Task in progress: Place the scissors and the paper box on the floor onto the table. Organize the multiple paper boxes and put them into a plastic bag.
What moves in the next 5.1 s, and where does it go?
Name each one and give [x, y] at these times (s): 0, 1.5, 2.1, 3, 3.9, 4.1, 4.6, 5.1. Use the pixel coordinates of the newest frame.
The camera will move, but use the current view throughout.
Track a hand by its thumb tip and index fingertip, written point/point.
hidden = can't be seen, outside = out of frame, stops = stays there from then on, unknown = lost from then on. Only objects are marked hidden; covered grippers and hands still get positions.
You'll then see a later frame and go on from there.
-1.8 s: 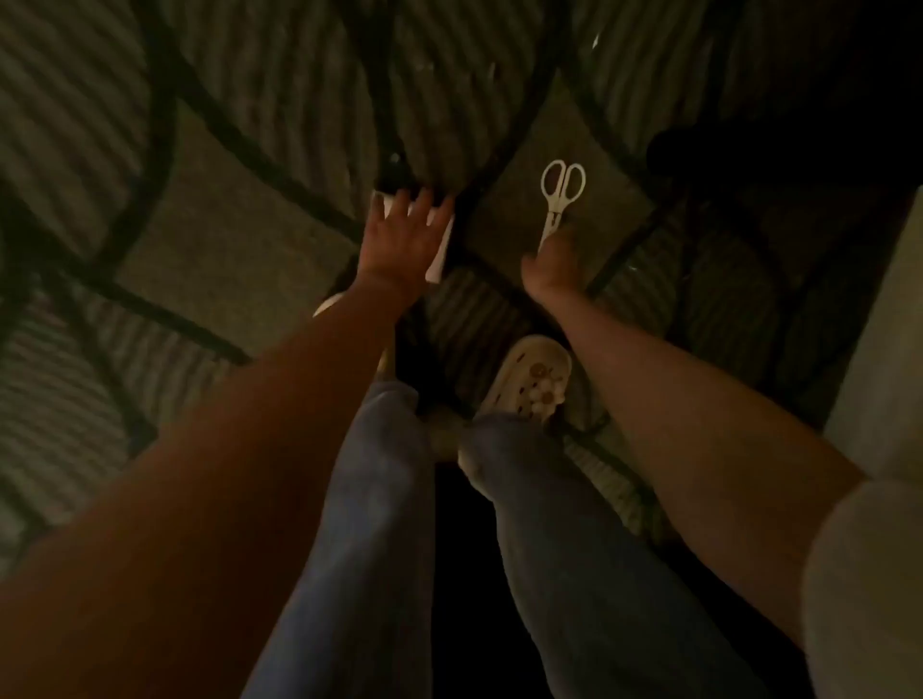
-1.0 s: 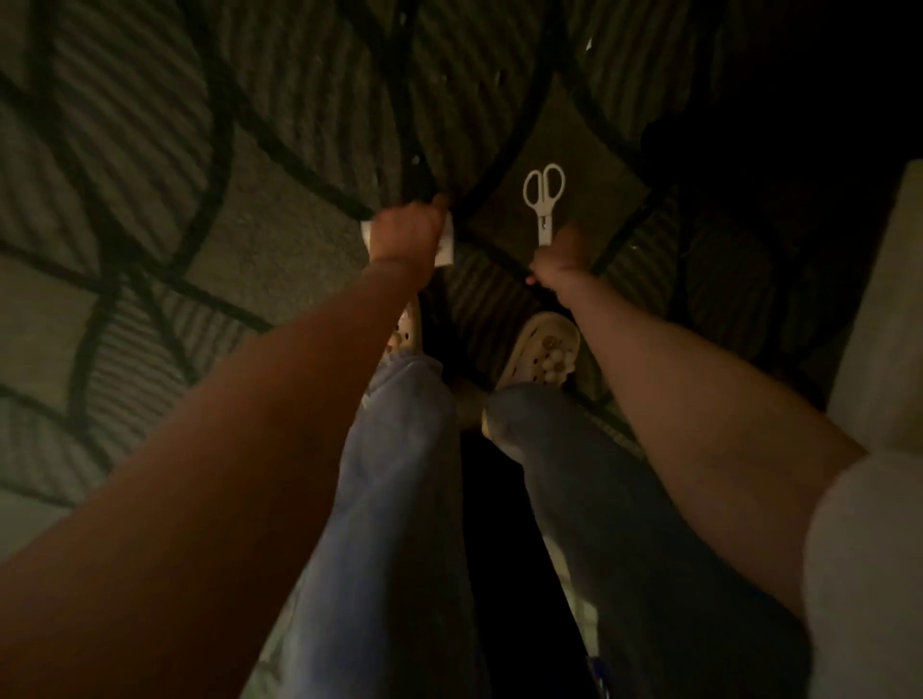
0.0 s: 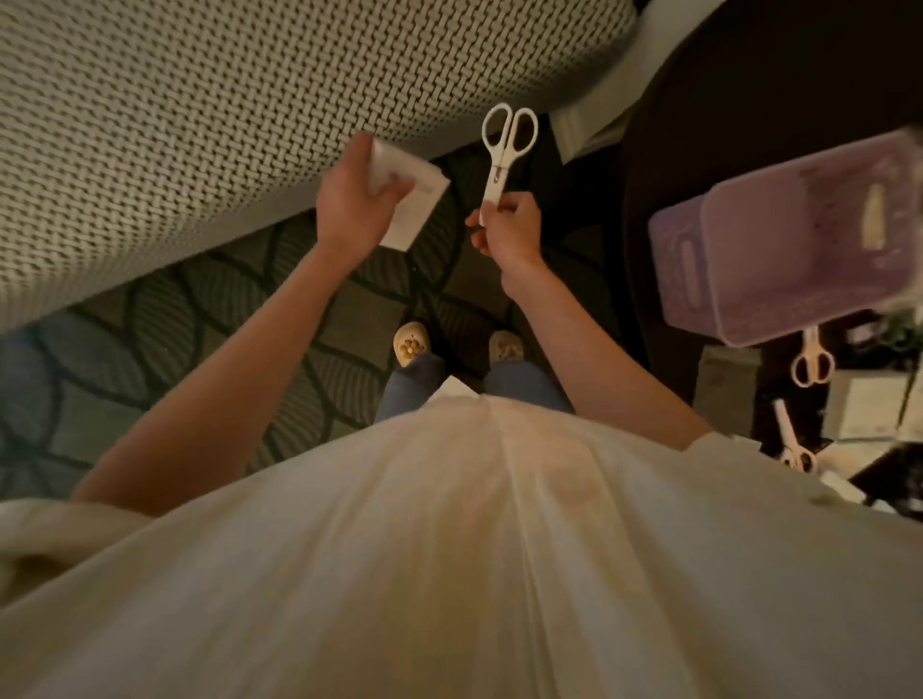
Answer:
white scissors: [500, 161] [902, 414] outside [907, 467] [919, 479] [919, 479] [919, 479] hidden
white paper box: [404, 196] [826, 409] [793, 418] [804, 431] [916, 473] [916, 464] [912, 464] outside
left hand: [408, 174]/[382, 162] [854, 385]/[846, 371] [831, 394]/[826, 380] [850, 424]/[861, 403] outside [888, 341]/outside outside outside
right hand: [488, 207]/[490, 201] [872, 445]/[879, 447] [886, 463]/[888, 463] [903, 499]/[909, 488] outside outside outside outside

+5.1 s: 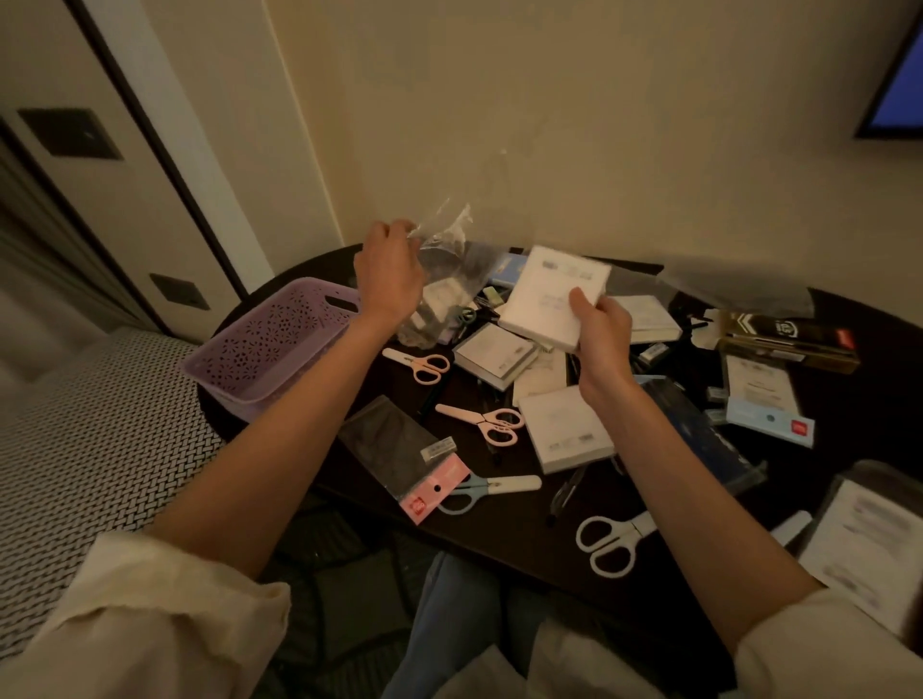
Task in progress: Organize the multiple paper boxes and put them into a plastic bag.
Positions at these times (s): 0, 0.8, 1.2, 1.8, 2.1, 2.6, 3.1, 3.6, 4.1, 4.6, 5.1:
white paper box: [555, 297] [567, 325] [587, 364] [577, 369] [547, 371] [557, 346] [558, 372] [556, 381] [487, 375] [449, 371] [448, 360]
clear plastic bag: [440, 277] [425, 403] [424, 409] [417, 407] [423, 399] [421, 398] [430, 393] [435, 393] [429, 387] [434, 376] [456, 346]
left hand: [409, 234]/[405, 221] [384, 354]/[403, 348] [479, 346]/[464, 336] [510, 386]/[494, 408] [485, 381]/[476, 409] [503, 382]/[493, 407] [504, 384]/[494, 398] [507, 381]/[493, 405] [485, 371]/[473, 396] [468, 359]/[459, 382] [438, 343]/[445, 341]
right hand: [572, 292]/[569, 292] [589, 317]/[587, 318] [604, 354]/[613, 354] [600, 361]/[594, 356] [565, 374]/[563, 364] [562, 364]/[564, 351] [549, 363]/[557, 350] [566, 355]/[572, 347] [509, 398]/[493, 381] [472, 404]/[455, 394] [434, 390]/[425, 386]

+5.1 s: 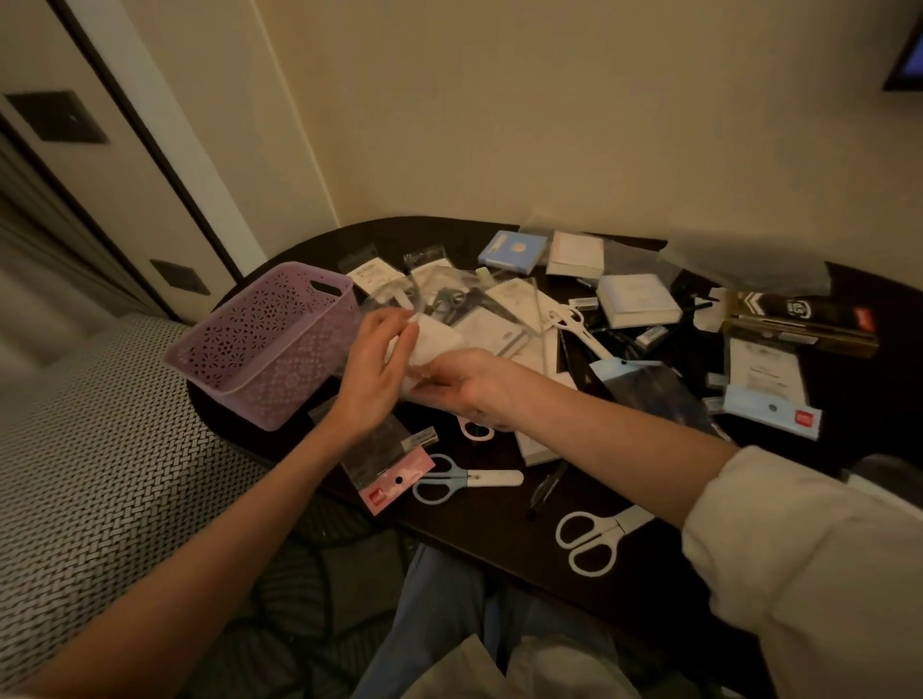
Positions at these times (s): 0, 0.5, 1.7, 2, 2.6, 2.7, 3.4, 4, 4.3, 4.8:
white paper box: [427, 347] [397, 358] [391, 380] [396, 382] [386, 392] [382, 390] hidden hidden hidden hidden
clear plastic bag: [440, 331] [443, 336] [437, 363] [446, 381] [431, 377] [431, 375] [436, 380] [453, 391] [452, 390] [449, 384]
white paper box: [547, 429] [547, 429] [547, 425] [593, 347] [447, 398] [435, 393] [388, 373] [399, 391] [403, 389] [401, 384]
left hand: [412, 330]/[422, 328] [388, 334]/[399, 316] [374, 352]/[375, 357] [380, 361]/[379, 372] [371, 378]/[377, 371] [369, 372]/[375, 365] [357, 366]/[365, 355] [383, 371]/[390, 367] [387, 367]/[392, 361] [378, 364]/[383, 360]
right hand: [411, 379]/[405, 375] [400, 366]/[386, 382] [543, 394]/[570, 370] [618, 301]/[613, 299] [443, 367]/[476, 359] [436, 371]/[466, 368] [386, 377]/[398, 359] [548, 317]/[534, 313] [551, 310]/[543, 307] [472, 358]/[494, 318]

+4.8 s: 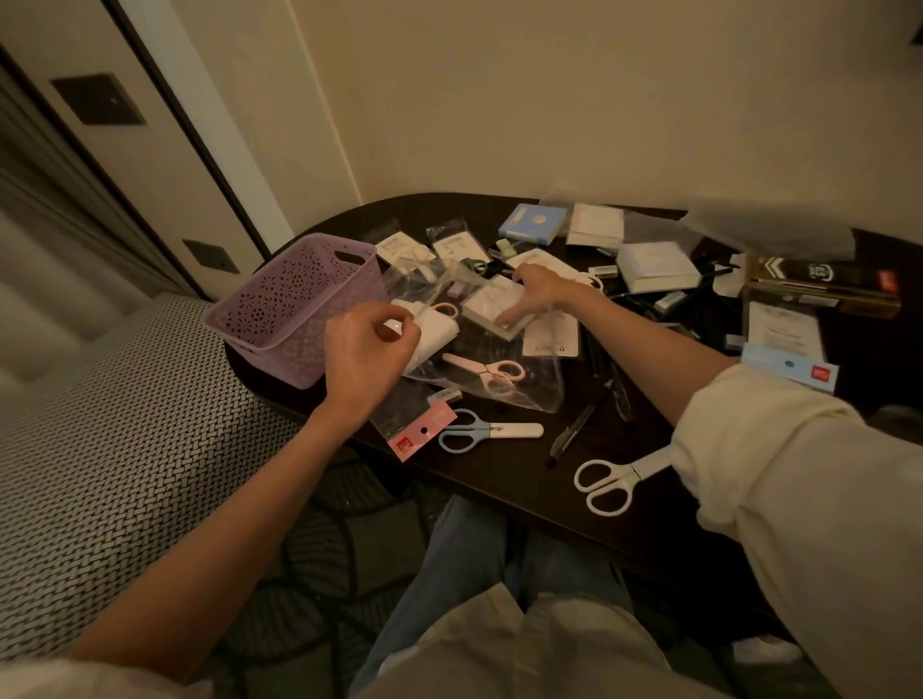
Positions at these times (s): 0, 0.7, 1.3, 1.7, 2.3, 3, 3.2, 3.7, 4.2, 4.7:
clear plastic bag: [473, 339] [481, 342] [470, 339] [471, 333] [467, 331] [461, 332] [463, 330] [476, 332] [489, 327] [490, 328]
white paper box: [499, 306] [531, 213] [468, 351] [465, 337] [440, 331] [435, 315] [434, 315] [436, 339] hidden hidden
left hand: [407, 318]/[411, 315] [411, 319]/[415, 316] [411, 318]/[418, 314] [414, 319]/[419, 313] [403, 315]/[409, 307] [408, 313]/[415, 306] [414, 313]/[420, 307] [426, 311]/[434, 314] [456, 301]/[461, 300] [475, 305]/[469, 292]
right hand: [494, 321]/[515, 285] [554, 186]/[548, 198] [492, 313]/[490, 308] [485, 318]/[487, 313] [429, 334]/[431, 324] [429, 324]/[436, 313] [424, 325]/[425, 330] [524, 311]/[513, 319] [657, 269]/[693, 261] [628, 273]/[688, 257]

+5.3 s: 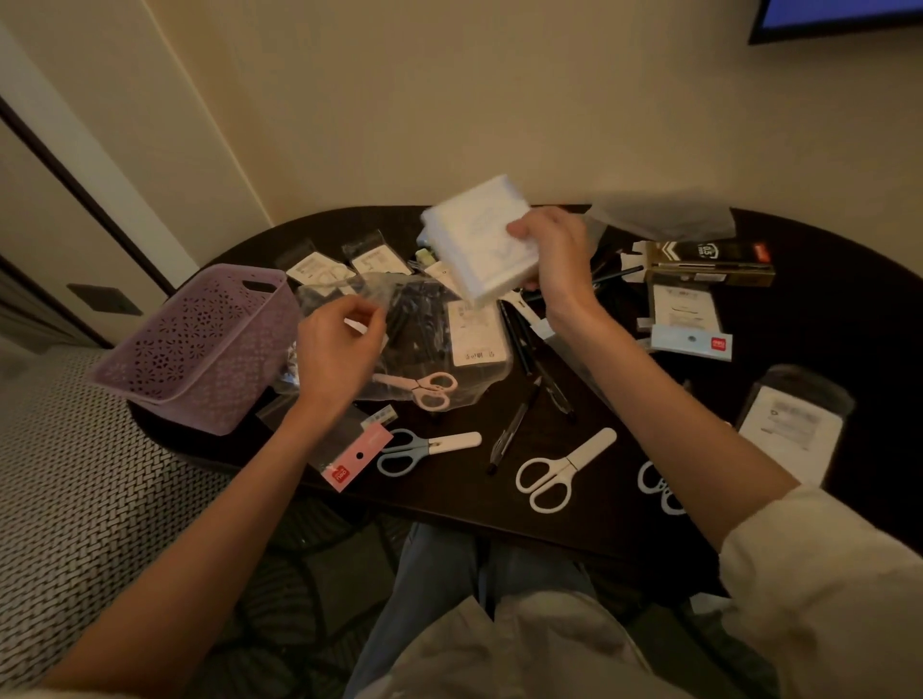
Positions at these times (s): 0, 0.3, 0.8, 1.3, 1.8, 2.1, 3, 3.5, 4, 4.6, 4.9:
clear plastic bag: [411, 343] [408, 342] [399, 353] [399, 357] [406, 363] [410, 362] [404, 358] [404, 356] [402, 355] [394, 364] [390, 364]
bluish-white paper box: [483, 239] [452, 338] [427, 341] [401, 366] [400, 376] [401, 376] [396, 365] [395, 362] [399, 371] [398, 377] [393, 384]
pinkish-white paper box: [507, 228] [507, 228] [507, 228] [507, 228] [507, 228] [507, 228] [505, 222] [509, 217] [469, 192] [477, 298] [462, 348]
left hand: [380, 305]/[385, 310] [377, 309]/[382, 311] [386, 321]/[392, 314] [382, 318]/[387, 317] [387, 320]/[392, 314] [391, 322]/[395, 318] [424, 323]/[403, 336] [424, 320]/[403, 333] [421, 318]/[405, 336] [413, 312]/[402, 332] [410, 316]/[400, 335]
right hand: [508, 224]/[515, 221] [454, 308]/[460, 308] [439, 333]/[455, 319] [420, 364]/[428, 355] [439, 346]/[441, 355] [503, 240]/[494, 259] [491, 255]/[496, 213] [507, 240]/[509, 206] [500, 172]/[491, 184] [479, 280]/[470, 288] [467, 342]/[460, 321]

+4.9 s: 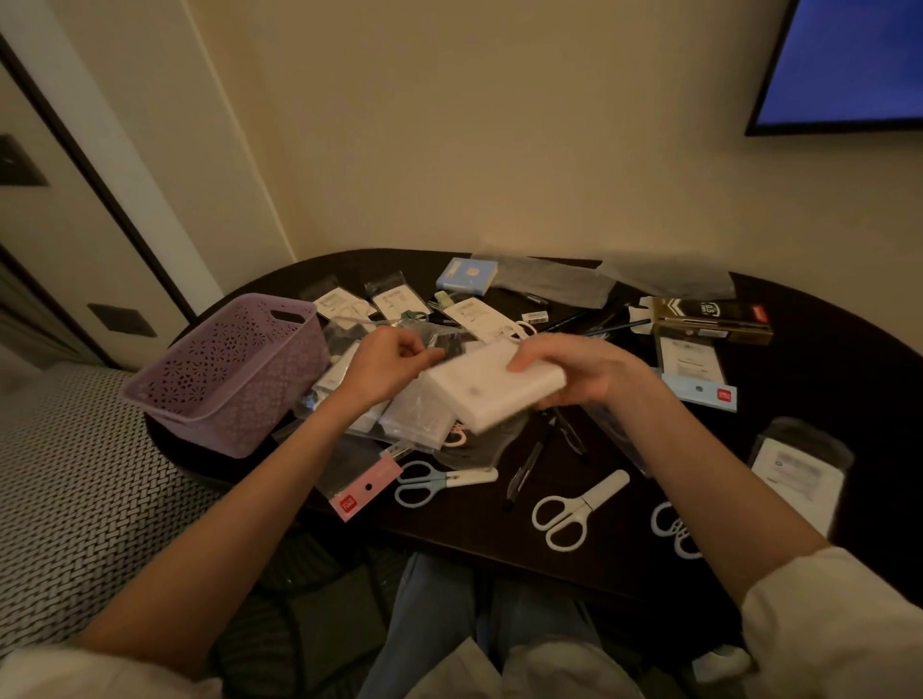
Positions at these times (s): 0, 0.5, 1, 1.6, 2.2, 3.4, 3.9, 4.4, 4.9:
pinkish-white paper box: [492, 383] [453, 382] [434, 390] [418, 396] [407, 403] [407, 380] [404, 376] [405, 381] [409, 391]
blue paper box: [467, 275] [467, 275] [467, 275] [467, 275] [467, 275] [454, 272] [456, 274] [460, 270] [481, 251]
left hand: [437, 352]/[426, 369] [432, 339]/[419, 361] [421, 338]/[410, 359] [424, 340]/[412, 360] [420, 340]/[408, 364] [424, 350]/[409, 366] stops
right hand: [497, 378]/[489, 359] [467, 369]/[471, 364] [447, 370]/[451, 366] [441, 383]/[451, 369] [427, 392]/[441, 397] [447, 286]/[463, 259] [445, 295]/[466, 264] [448, 291]/[478, 251] [467, 273]/[502, 240]

